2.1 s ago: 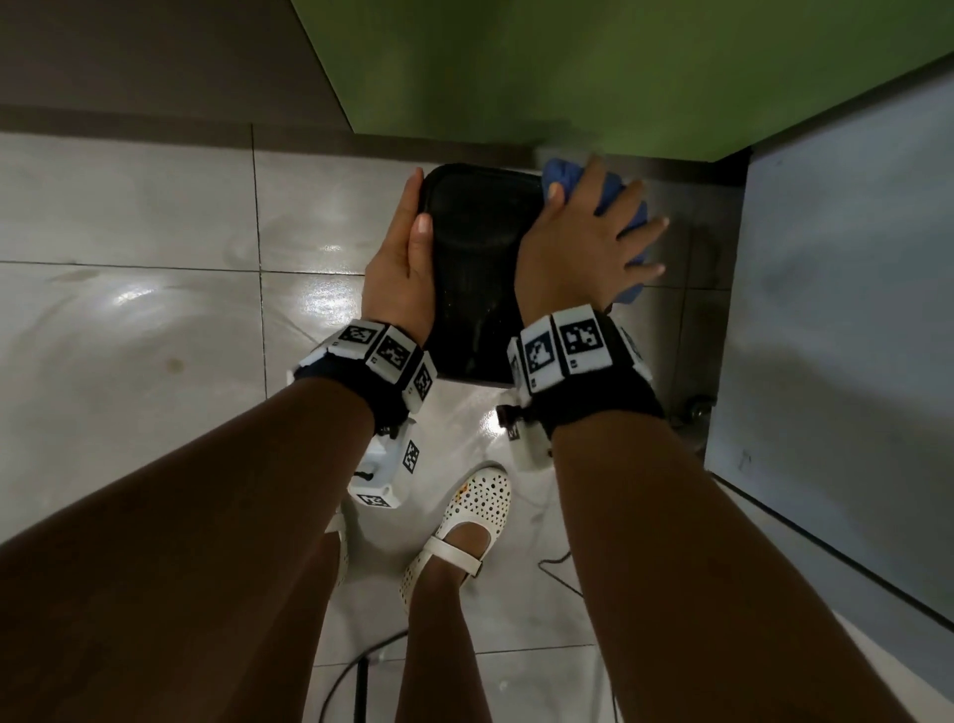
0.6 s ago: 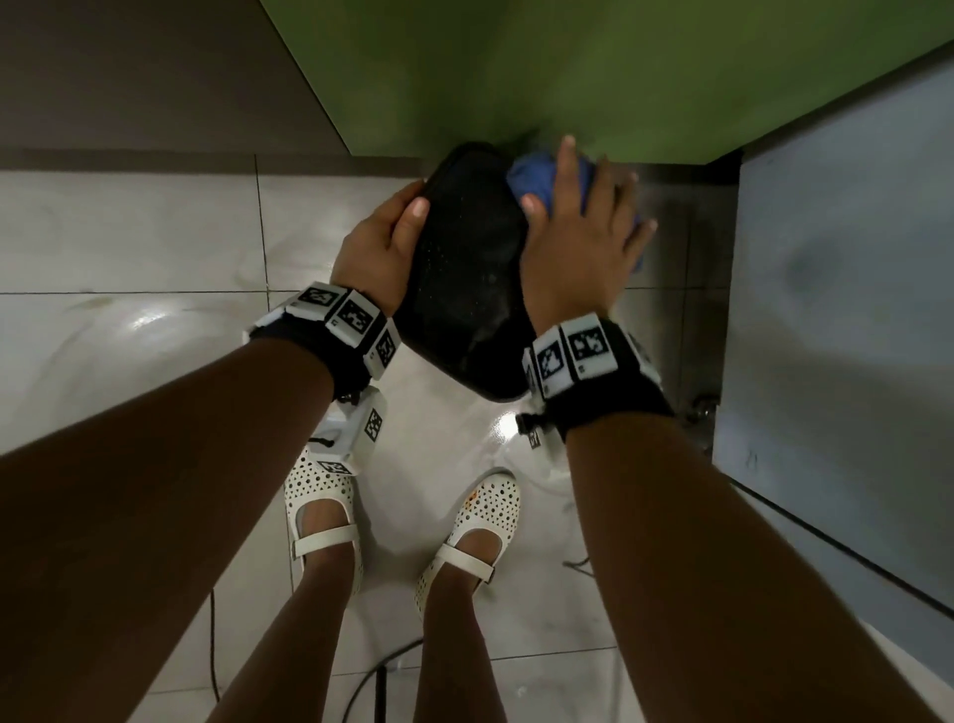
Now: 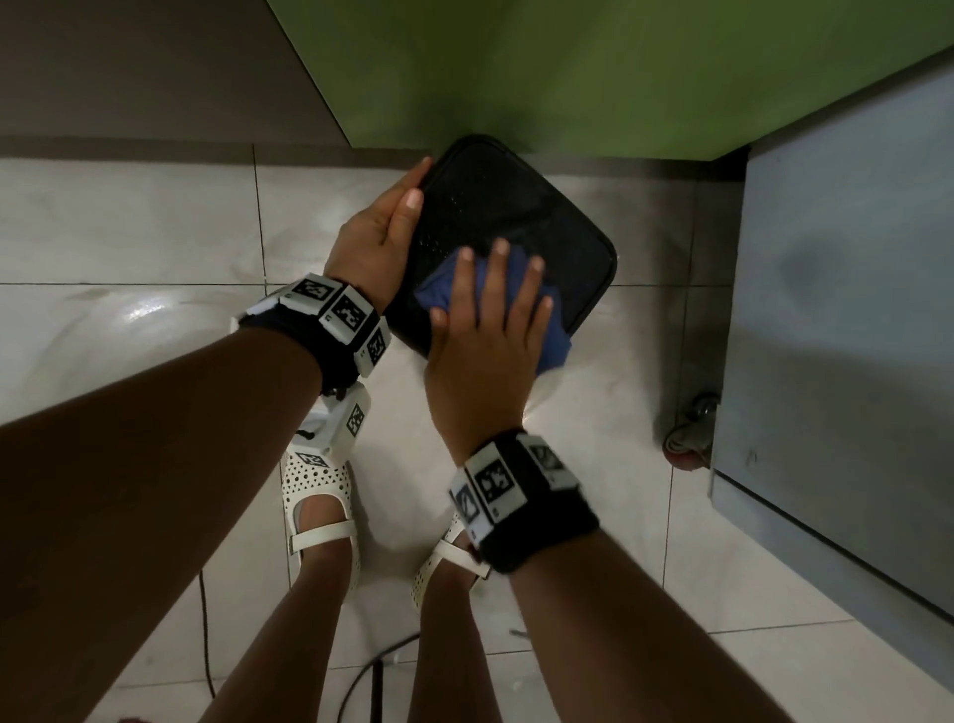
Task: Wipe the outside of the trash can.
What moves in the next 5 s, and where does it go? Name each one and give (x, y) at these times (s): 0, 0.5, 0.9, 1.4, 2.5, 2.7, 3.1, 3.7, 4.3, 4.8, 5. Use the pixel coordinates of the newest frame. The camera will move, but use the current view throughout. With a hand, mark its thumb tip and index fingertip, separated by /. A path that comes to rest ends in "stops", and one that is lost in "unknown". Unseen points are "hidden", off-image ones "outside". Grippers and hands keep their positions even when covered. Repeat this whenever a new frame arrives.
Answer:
black plastic trash can: (501, 261) (500, 267) (497, 263) (502, 262) (526, 271) (496, 297) (495, 303) (498, 303) (498, 303) (487, 304) (483, 304)
blue cloth: (493, 298) (588, 273) (486, 250) (490, 300) (632, 260) (626, 266) (614, 277) (569, 222) (606, 308) (605, 337) (599, 337)
left hand: (413, 191)/(424, 163) (415, 195)/(422, 164) (406, 189)/(424, 167) (408, 189)/(415, 161) (410, 218)/(413, 202) (380, 261)/(395, 250) (399, 165)/(383, 209) (422, 185)/(436, 196) (418, 183)/(431, 190) (410, 183)/(450, 228) (413, 190)/(446, 260)
right hand: (440, 308)/(469, 262) (552, 277)/(603, 250) (429, 254)/(460, 205) (436, 322)/(458, 265) (644, 223)/(621, 239) unknown

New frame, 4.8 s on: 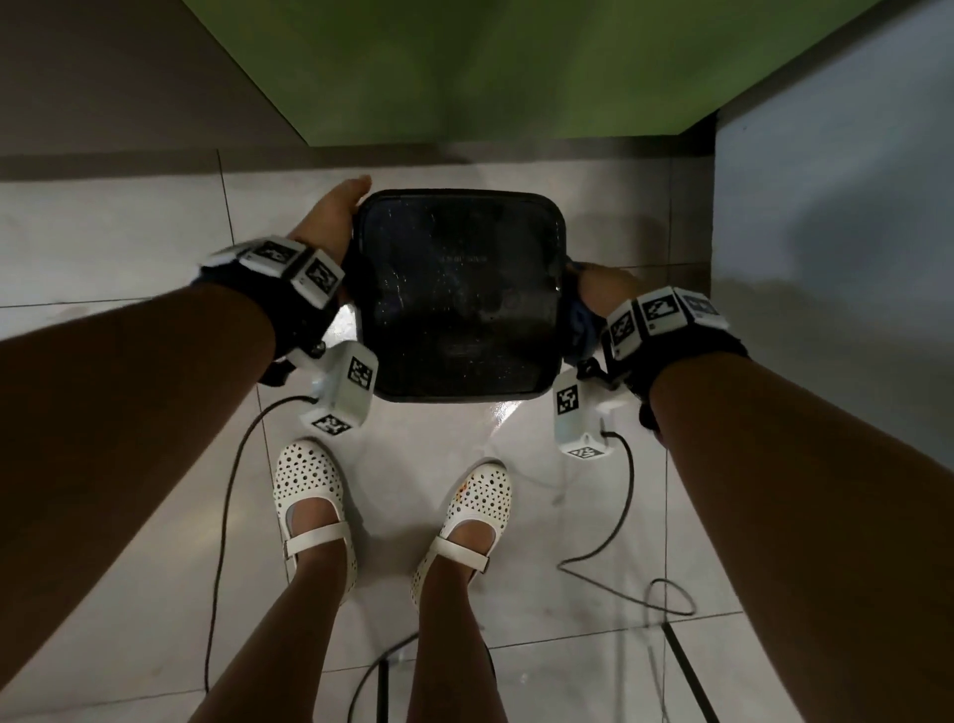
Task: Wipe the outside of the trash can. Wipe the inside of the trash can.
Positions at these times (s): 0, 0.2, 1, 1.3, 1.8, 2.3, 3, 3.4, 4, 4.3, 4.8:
black plastic trash can: (461, 295) (455, 296) (502, 294) (489, 257) (462, 284) (452, 290) (459, 291) (466, 284) (465, 287) (471, 286) (476, 301)
blue cloth: (581, 321) (573, 320) (596, 384) (559, 406) (603, 320) (456, 110) (404, 157) (509, 155) (470, 149) (552, 142) (380, 165)
left hand: (369, 177)/(414, 221) (372, 184)/(413, 253) (430, 415)/(389, 268) (395, 398)/(378, 343) (350, 379)/(372, 387) (350, 183)/(349, 174) (346, 200)/(348, 171) (346, 198)/(344, 164) (345, 205)/(347, 171) (343, 231)/(339, 201) (379, 229)/(376, 208)
right hand: (560, 285)/(559, 296) (537, 259)/(528, 295) (591, 362)/(572, 332) (565, 375)/(553, 387) (585, 314)/(570, 314) (430, 97)/(472, 43) (420, 191)/(404, 130) (509, 186)/(532, 107) (478, 191)/(497, 117) (543, 174)/(584, 137) (391, 198)/(374, 129)

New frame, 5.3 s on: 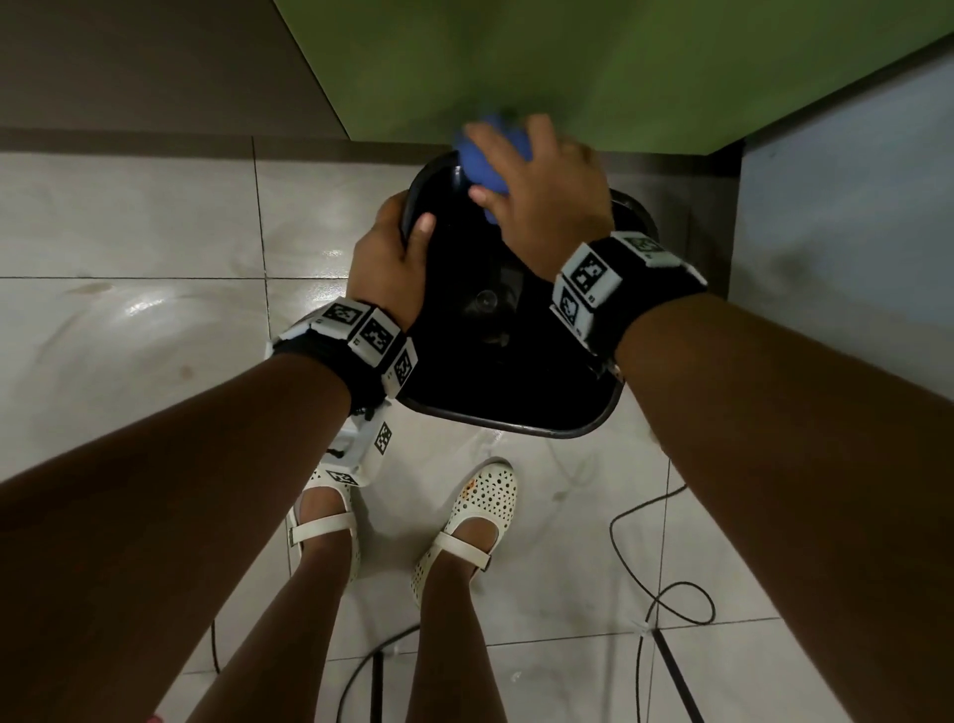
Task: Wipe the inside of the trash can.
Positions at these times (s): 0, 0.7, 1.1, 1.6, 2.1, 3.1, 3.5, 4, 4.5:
black plastic trash can: (507, 297) (505, 283) (504, 287) (507, 276) (497, 316) (488, 341) (494, 322) (479, 284) (480, 284)
blue cloth: (489, 158) (568, 164) (615, 185) (627, 274) (495, 189) (497, 188) (511, 177) (574, 184) (597, 185)
left hand: (423, 212)/(416, 191) (413, 205)/(398, 175) (418, 201)/(404, 169) (407, 214)/(364, 156) (439, 199)/(436, 196) (473, 232)/(448, 228) (450, 208)/(431, 221) (391, 181)/(377, 190) (391, 213)/(365, 163)
right hand: (476, 189)/(478, 128) (530, 182)/(547, 129) (584, 207)/(636, 163) (595, 283)/(635, 274) (470, 230)/(457, 168) (494, 216)/(507, 154) (501, 207)/(528, 146) (553, 208)/(593, 168) (571, 205)/(607, 182)

